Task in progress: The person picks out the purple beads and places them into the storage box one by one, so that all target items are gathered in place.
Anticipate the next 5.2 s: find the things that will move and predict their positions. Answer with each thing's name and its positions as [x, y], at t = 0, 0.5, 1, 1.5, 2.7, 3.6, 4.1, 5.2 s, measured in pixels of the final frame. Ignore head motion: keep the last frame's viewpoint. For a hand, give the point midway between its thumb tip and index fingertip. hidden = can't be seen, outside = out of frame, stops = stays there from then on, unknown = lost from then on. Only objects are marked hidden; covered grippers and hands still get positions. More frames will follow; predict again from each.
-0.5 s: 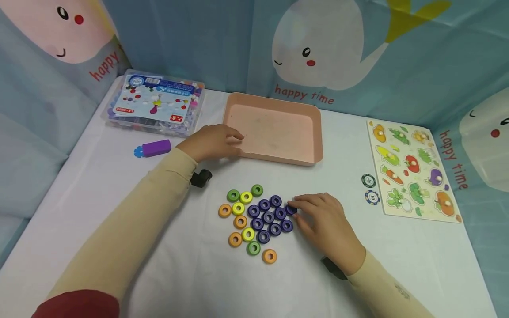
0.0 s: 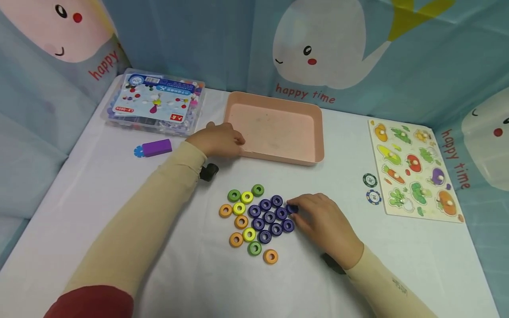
purple ring bead: [292, 209] [307, 160] [271, 113] [256, 115] stops
purple ring bead: [277, 201] [277, 201] [277, 201] [277, 201] [277, 201] [277, 120] [270, 117] [268, 117]
right hand: [286, 211] [302, 162] [266, 115] [253, 115] [274, 205] [274, 123] [267, 117] [279, 200]

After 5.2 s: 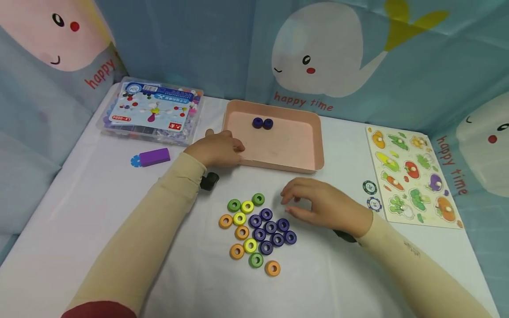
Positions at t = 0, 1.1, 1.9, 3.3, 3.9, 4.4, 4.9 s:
purple ring bead: [283, 225] [283, 195] [280, 125] stops
purple ring bead: [290, 238] [290, 238] [290, 238] [290, 236] [302, 157] [287, 125] [287, 126]
right hand: [281, 208] [278, 197] [275, 125] [288, 245] [301, 162] [284, 126] [283, 120]

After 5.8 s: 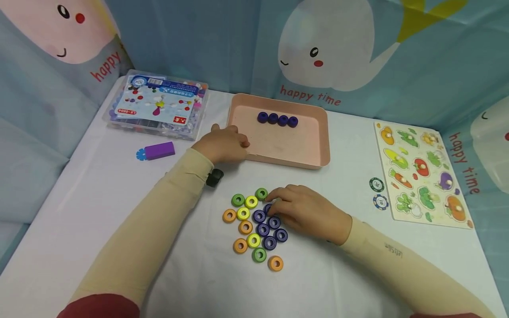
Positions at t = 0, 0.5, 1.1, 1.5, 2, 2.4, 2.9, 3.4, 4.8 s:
purple ring bead: [269, 209] [269, 209] [273, 168] [266, 120] [260, 126] stops
purple ring bead: [274, 223] [274, 223] [274, 223] [274, 223] [274, 223] [274, 223] [274, 223] [274, 210] [270, 127]
right hand: [268, 217] [268, 214] [271, 172] [260, 123] [257, 127] [261, 127] [269, 226] [271, 217] [267, 131]

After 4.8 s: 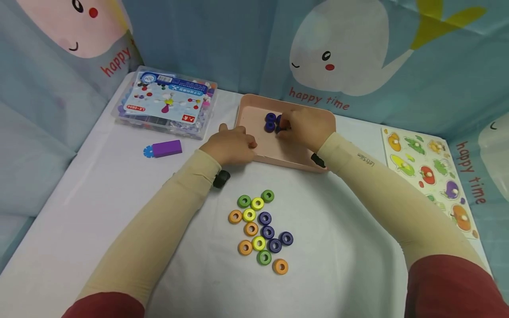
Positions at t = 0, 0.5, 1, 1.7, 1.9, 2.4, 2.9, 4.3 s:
purple ring bead: [286, 238] [286, 238] [286, 238] [296, 187] [303, 129] [292, 131] stops
right hand: [276, 133] [277, 139] [284, 243] [293, 194] [298, 137] [288, 134] [285, 137] [267, 219]

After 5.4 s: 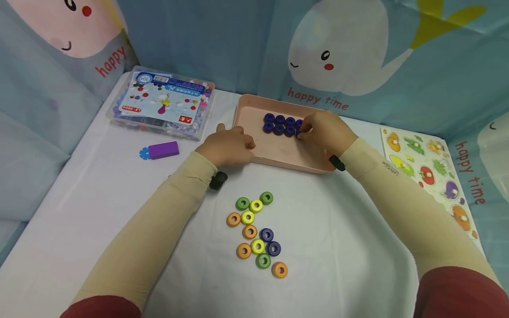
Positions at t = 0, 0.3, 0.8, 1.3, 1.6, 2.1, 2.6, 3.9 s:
purple ring bead: [266, 235] [266, 235] [266, 235] [266, 234] [267, 231] [306, 138] [303, 141] [302, 141]
right hand: [296, 136] [297, 134] [268, 233] [265, 241] [266, 235] [303, 141] [300, 143] unknown

